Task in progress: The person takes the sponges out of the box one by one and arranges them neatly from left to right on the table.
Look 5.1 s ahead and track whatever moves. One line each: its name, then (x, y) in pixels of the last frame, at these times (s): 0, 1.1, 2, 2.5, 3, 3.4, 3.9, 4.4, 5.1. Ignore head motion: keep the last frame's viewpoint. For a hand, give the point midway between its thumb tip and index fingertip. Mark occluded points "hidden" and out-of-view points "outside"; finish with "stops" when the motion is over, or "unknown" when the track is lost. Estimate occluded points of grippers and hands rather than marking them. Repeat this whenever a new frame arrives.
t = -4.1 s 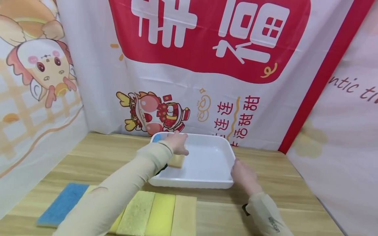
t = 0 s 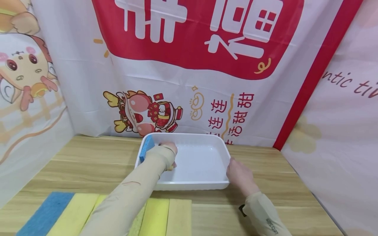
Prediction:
pale yellow sponge: (171, 166) (168, 165) (171, 148) (183, 165) (199, 192) (201, 205) (207, 220) (205, 224) (206, 226)
left hand: (169, 162) (173, 154) (177, 138) (189, 154) (204, 180) (205, 189) (213, 201) (211, 204) (209, 204)

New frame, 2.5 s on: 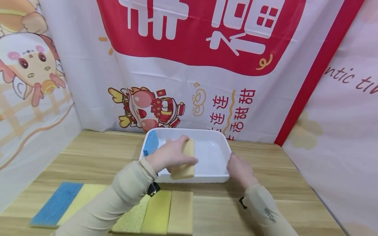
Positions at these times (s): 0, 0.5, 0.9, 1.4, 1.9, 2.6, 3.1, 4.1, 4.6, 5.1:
pale yellow sponge: (184, 159) (199, 184) (201, 196) (206, 209) (205, 214) (206, 216) stops
left hand: (191, 149) (204, 173) (205, 182) (213, 193) (211, 196) (209, 196) (208, 197) (206, 201) stops

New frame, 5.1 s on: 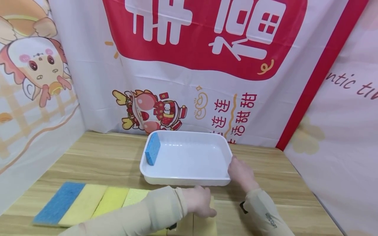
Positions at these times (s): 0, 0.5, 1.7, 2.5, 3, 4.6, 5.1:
blue sponge: (152, 149) (152, 149) (153, 151) (161, 152) (166, 156) (167, 160) (168, 160)
left hand: (207, 203) (191, 179) (156, 138) (163, 139) (171, 145) (170, 156) (172, 156)

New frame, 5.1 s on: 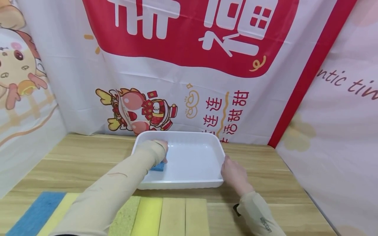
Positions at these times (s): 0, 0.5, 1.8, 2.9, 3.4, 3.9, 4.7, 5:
blue sponge: (158, 164) (159, 164) (161, 163) (163, 149) (179, 149) (194, 171) (210, 203) (219, 213)
left hand: (162, 158) (161, 155) (162, 156) (168, 140) (184, 138) (198, 156) (216, 185) (225, 192)

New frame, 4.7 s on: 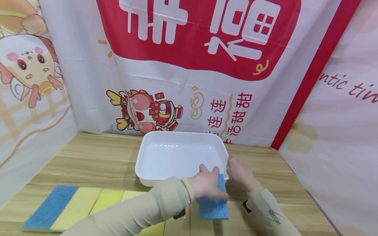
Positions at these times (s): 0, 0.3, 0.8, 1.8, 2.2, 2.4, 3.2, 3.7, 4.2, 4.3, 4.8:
blue sponge: (214, 199) (222, 208) (227, 216) (232, 222) (227, 223) (226, 224) (228, 223) (229, 223) (231, 224) (231, 224) hidden
left hand: (220, 181) (228, 188) (231, 197) (237, 201) (233, 202) (233, 202) (224, 204) (231, 211) (232, 216) (233, 215) unknown

